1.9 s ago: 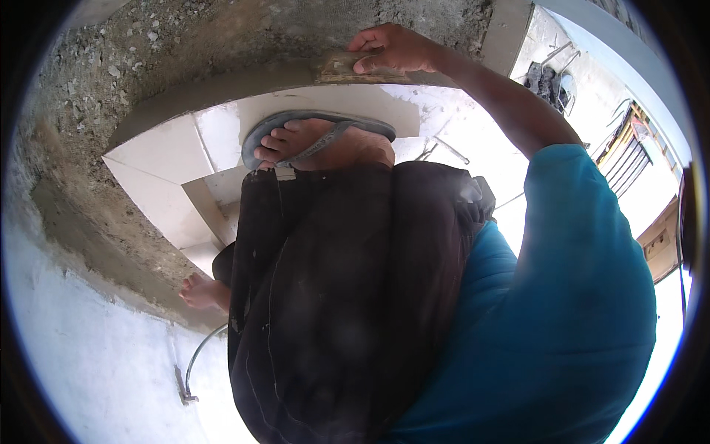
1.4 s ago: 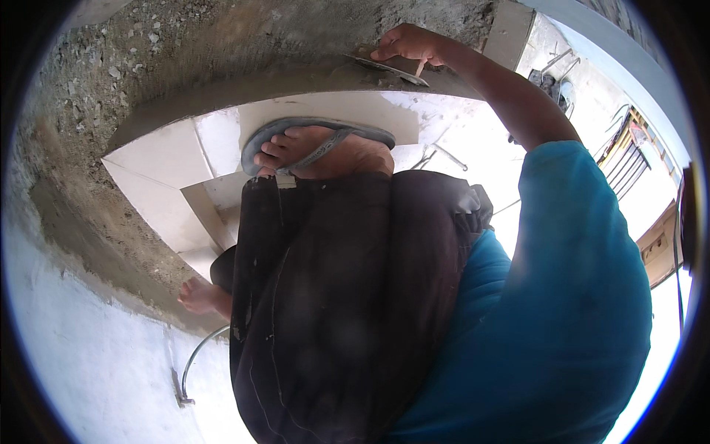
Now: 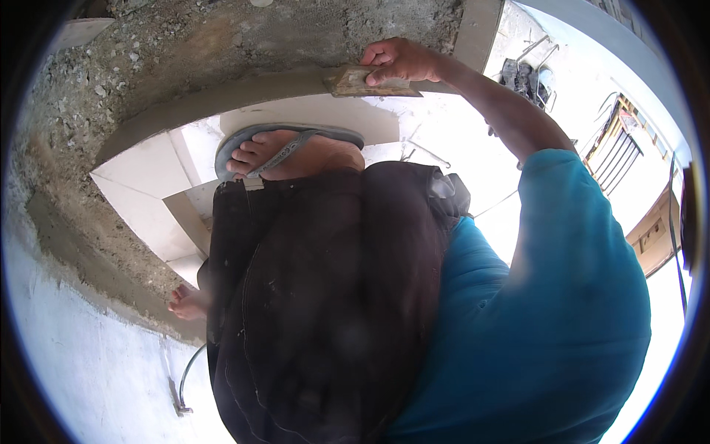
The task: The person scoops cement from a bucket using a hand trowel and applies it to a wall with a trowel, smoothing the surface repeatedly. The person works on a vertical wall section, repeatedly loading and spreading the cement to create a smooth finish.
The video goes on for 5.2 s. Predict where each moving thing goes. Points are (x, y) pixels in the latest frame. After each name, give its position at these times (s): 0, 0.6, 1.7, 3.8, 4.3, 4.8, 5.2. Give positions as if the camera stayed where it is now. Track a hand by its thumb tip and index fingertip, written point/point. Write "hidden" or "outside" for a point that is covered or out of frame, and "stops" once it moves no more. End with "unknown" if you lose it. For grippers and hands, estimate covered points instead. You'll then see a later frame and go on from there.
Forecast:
small rectangular finishing trowel: (372, 83) (379, 75) (405, 73) (441, 74) (383, 81) (449, 81) (369, 76)
right hand: (369, 85)/(367, 72) (361, 66)/(384, 63) (399, 70)/(402, 60) (422, 65)/(426, 57) (364, 74)/(372, 62) (426, 67)/(434, 63) (351, 67)/(362, 64)

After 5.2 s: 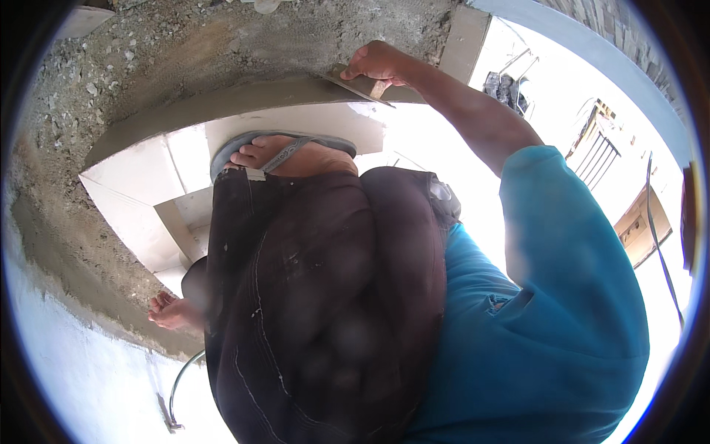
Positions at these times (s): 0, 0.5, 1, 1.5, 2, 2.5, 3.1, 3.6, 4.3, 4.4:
small rectangular finishing trowel: (359, 87) (248, 101) (139, 115) (428, 78) (456, 127) (431, 95) (451, 92) (429, 96) stops
right hand: (342, 77)/(352, 74) (227, 92)/(243, 86) (123, 105)/(128, 107) (418, 69)/(425, 57) (448, 114)/(452, 100) (420, 83)/(421, 79) (445, 83)/(446, 77) (417, 89)/(420, 79) (425, 89)/(430, 82) (423, 89)/(428, 81)

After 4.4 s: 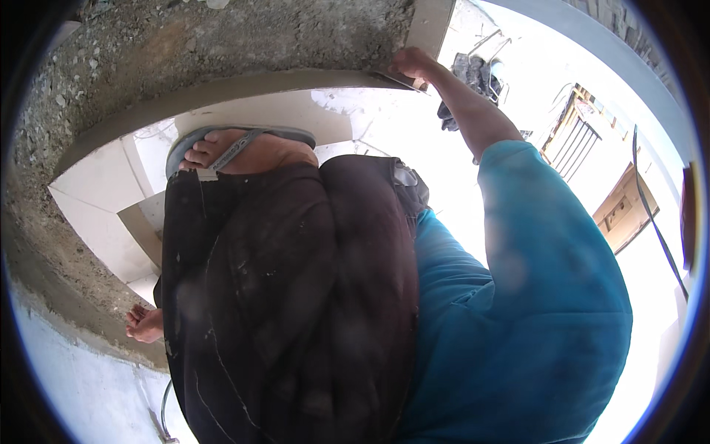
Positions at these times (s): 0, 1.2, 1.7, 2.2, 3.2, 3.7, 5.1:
small rectangular finishing trowel: (401, 80) (389, 60) (361, 71) (279, 75) (95, 130) (64, 161) (72, 148)
left hand: (126, 331)/(124, 317) (131, 329)/(128, 313) (131, 328)/(132, 319) (130, 323)/(132, 315) (143, 300)/(139, 302) (136, 312)/(137, 310) (130, 321)/(135, 313)
right hand: (389, 72)/(395, 65) (379, 49)/(381, 40) (353, 64)/(359, 60) (257, 67)/(269, 61) (78, 133)/(91, 119) (46, 169)/(54, 146) (76, 132)/(63, 144)

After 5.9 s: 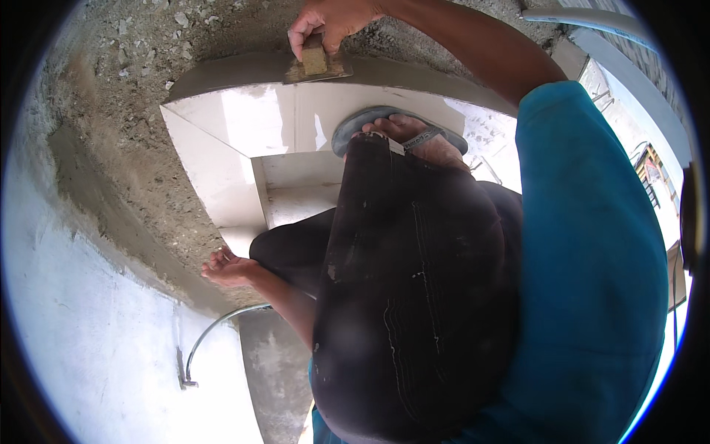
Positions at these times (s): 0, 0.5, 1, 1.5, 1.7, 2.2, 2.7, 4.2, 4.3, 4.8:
small rectangular finishing trowel: (316, 68) (409, 77) (491, 95) (254, 69) (260, 63) (400, 73) (500, 78) (488, 95) (473, 92) (444, 66)
left hand: (201, 274)/(202, 264) (199, 280)/(199, 268) (199, 285)/(199, 271) (211, 294)/(209, 280) (208, 288)/(208, 274) (206, 287)/(205, 273) stops
right hand: (332, 55)/(300, 61) (425, 73)/(396, 68) (506, 98)/(483, 87) (266, 59)/(233, 70) (277, 54)/(243, 63) (417, 68)/(386, 66) (505, 83)/(477, 63) (472, 78)/(483, 82) (460, 75)/(472, 79) (439, 47)/(432, 51)

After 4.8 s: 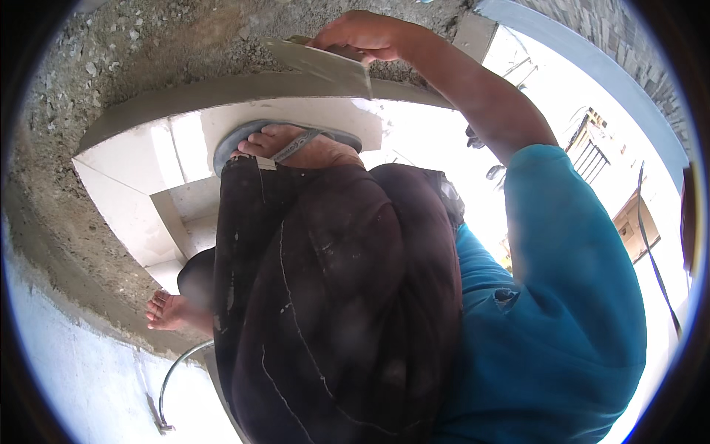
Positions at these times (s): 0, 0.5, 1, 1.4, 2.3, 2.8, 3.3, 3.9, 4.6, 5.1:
small rectangular finishing trowel: (324, 65) (446, 96) (425, 89) (439, 98) (400, 97) (209, 65) (135, 332) (344, 334) (336, 299) (335, 303)
left hand: (148, 327)/(147, 312) (147, 326)/(145, 312) (147, 325)/(145, 312) (148, 325)/(146, 311) (146, 326)/(144, 311) (154, 319)/(151, 306) (161, 326)/(152, 323) (360, 332)/(345, 333) (350, 301)/(337, 294) (348, 305)/(337, 301)
right hand: (313, 47)/(311, 54) (438, 89)/(443, 85) (421, 78)/(423, 75) (436, 93)/(441, 88) (390, 85)/(397, 84) (210, 49)/(188, 52) (133, 341)/(115, 330) (265, 332)/(256, 329) (283, 320)/(278, 322) (290, 322)/(276, 315)

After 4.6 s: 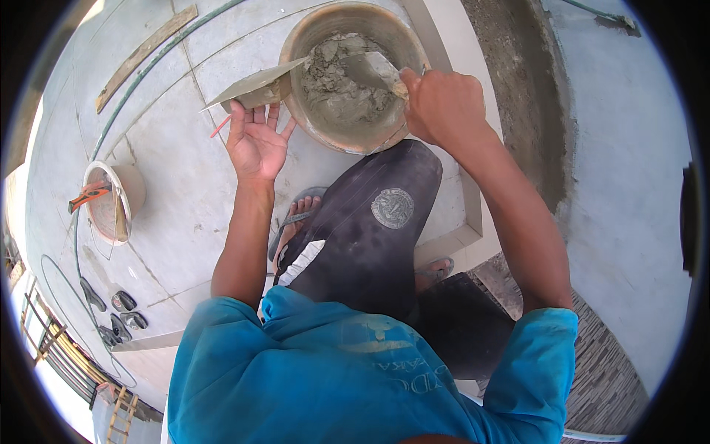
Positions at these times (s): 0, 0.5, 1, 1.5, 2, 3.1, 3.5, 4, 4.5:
small rectangular finishing trowel: (255, 88) (243, 66) (295, 51) (337, 62) (277, 30) (156, 169) (110, 172) (175, 93) (206, 76)
wooden-handled scooping trowel: (380, 72) (371, 94) (460, 55) (494, 146) (482, 173) (471, 126) (465, 102) (476, 102) (501, 141)
left hand: (229, 105)/(249, 90) (216, 79)/(234, 64) (288, 43)/(309, 25) (320, 54)/(357, 23) (244, 11)/outside (129, 118)/(249, 38) (119, 142)/(152, 49) (243, 90)/(319, 20) (246, 61)/(295, 13)
right hand: (413, 100)/(418, 89) (419, 129)/(422, 113) (490, 158)/(524, 135) (510, 198)/(535, 193) (533, 247)/(504, 221) (489, 199)/(499, 174) (490, 199)/(481, 168) (502, 192)/(483, 161) (519, 227)/(501, 190)

